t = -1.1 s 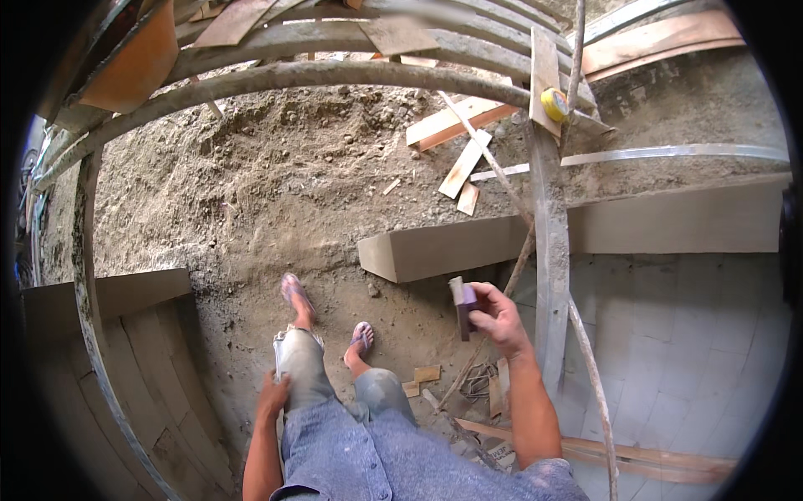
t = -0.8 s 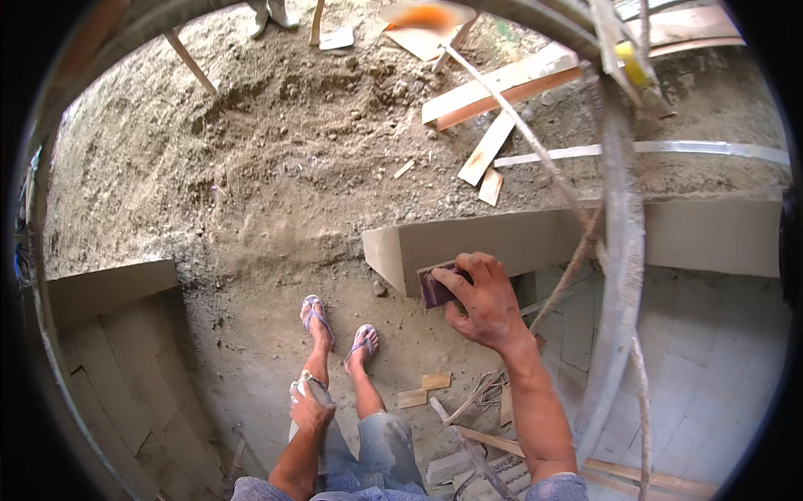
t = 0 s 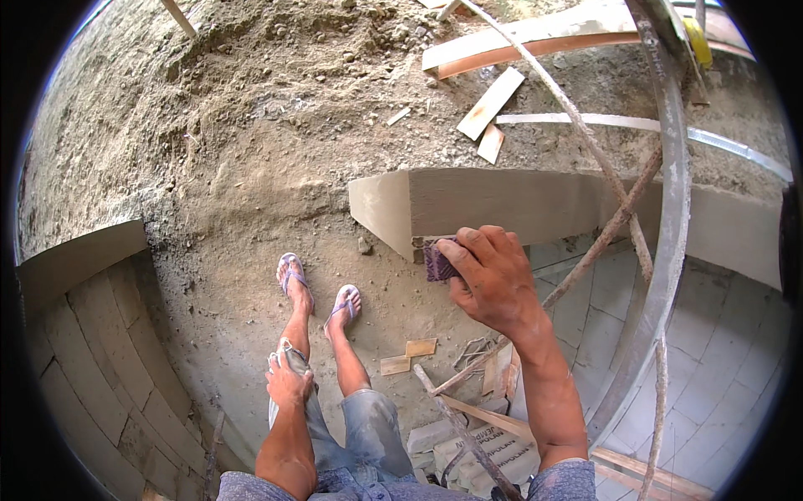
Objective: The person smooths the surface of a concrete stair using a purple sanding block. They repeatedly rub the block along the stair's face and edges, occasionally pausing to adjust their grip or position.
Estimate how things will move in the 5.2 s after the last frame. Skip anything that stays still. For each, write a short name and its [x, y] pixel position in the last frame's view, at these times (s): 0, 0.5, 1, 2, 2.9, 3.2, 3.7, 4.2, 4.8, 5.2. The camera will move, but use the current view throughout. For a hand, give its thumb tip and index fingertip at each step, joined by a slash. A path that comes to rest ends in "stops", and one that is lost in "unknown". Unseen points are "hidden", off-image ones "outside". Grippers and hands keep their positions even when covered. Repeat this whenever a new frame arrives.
purple sanding block: [440, 258] [445, 241] [436, 245] [438, 251] [454, 220] [431, 216] [437, 197] [424, 192] [419, 195] [433, 243]
right hand: [462, 277]/[447, 246] [461, 261]/[448, 228] [459, 265]/[444, 233] [466, 268]/[448, 239] [468, 240]/[453, 207] [460, 232]/[444, 198] [456, 219]/[446, 184] [448, 214]/[439, 178] [441, 226]/[433, 185] [455, 266]/[454, 229]

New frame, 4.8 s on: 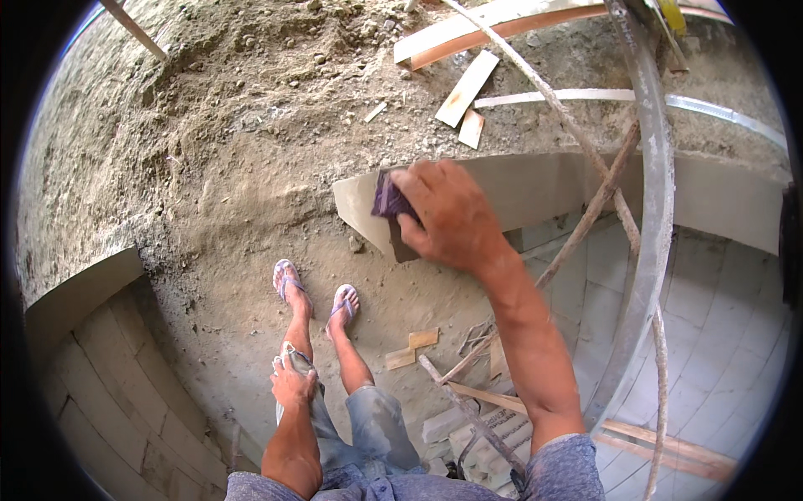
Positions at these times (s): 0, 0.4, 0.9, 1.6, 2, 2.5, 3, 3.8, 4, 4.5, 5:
purple sanding block: [391, 194] [411, 239] [418, 239] [422, 207] [408, 187] [448, 166] [480, 176] [437, 268] [397, 235] [393, 230] [441, 326]
left hand: [313, 375]/[284, 355] [312, 374]/[283, 354] [311, 373]/[283, 351] [306, 367]/[278, 346] [306, 362]/[278, 339] [304, 359]/[278, 334] [303, 361]/[276, 339] [308, 372]/[280, 350] [310, 371]/[282, 349] [308, 370]/[280, 348] [273, 366]/[239, 327]
right hand: [418, 222]/[404, 184] [437, 259]/[430, 224] [417, 249]/[445, 220] [429, 221]/[456, 205] [418, 202]/[440, 191] [452, 183]/[468, 178] [483, 193]/[498, 189] [450, 288]/[449, 258] [411, 257]/[425, 219] [400, 246]/[425, 223] [453, 320]/[448, 304]

